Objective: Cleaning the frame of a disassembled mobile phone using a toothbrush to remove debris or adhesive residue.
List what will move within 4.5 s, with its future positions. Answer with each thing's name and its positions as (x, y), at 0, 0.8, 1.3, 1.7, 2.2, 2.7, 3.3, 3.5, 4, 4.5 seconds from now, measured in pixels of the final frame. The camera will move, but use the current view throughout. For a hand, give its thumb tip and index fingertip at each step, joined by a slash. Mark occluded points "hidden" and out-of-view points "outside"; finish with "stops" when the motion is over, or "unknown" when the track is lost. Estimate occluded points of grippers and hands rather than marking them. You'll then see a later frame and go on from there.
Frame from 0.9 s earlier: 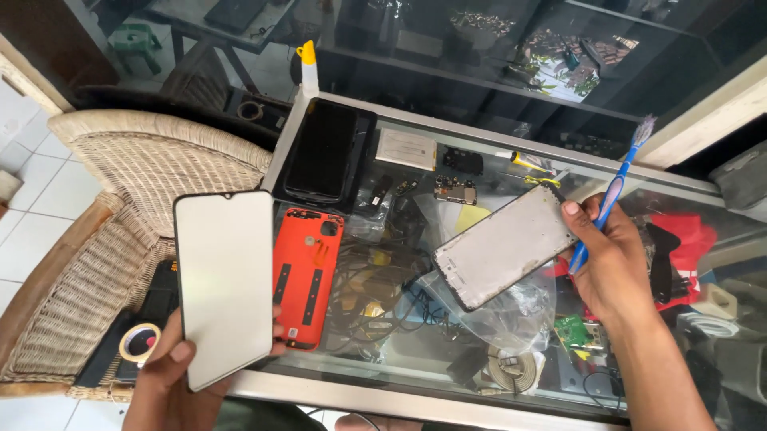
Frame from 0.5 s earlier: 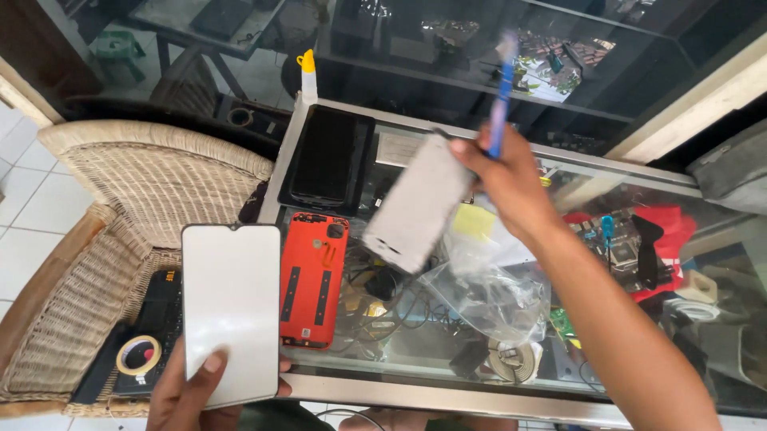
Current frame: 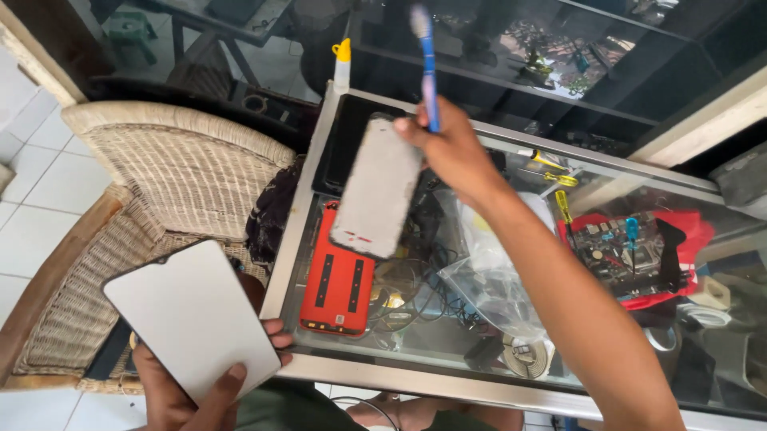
white phone display panel: (192, 321) (349, 241) (242, 216) (136, 247) (201, 248) (301, 238) (327, 269) (332, 273) (336, 275) (342, 269)
gray metal phone frame: (378, 187) (481, 226) (429, 254) (336, 277) (340, 291) (340, 291) (340, 291) hidden hidden hidden
orange phone back cover: (339, 273) (339, 273) (286, 267) (220, 287) (266, 291) (398, 262) (474, 243) stops
blue toothbrush: (428, 78) (571, 155) (498, 156) (359, 164) (375, 171) (490, 166) (572, 188) (576, 186) stops
left hand: (238, 364)/(177, 319) (297, 281)/(327, 224) (238, 270)/(238, 253) (156, 300)/(131, 279) (207, 301)/(191, 265) (303, 277)/(294, 258) (342, 304)/(291, 249) (356, 309)/(296, 254) (364, 312)/(302, 262) (382, 300)/(320, 243)
right hand: (398, 124)/(424, 126) (525, 174)/(551, 187) (457, 195)/(486, 202) (344, 215)/(369, 216) (352, 215)/(357, 200) (444, 222)/(463, 220) (519, 213)/(551, 218) stops

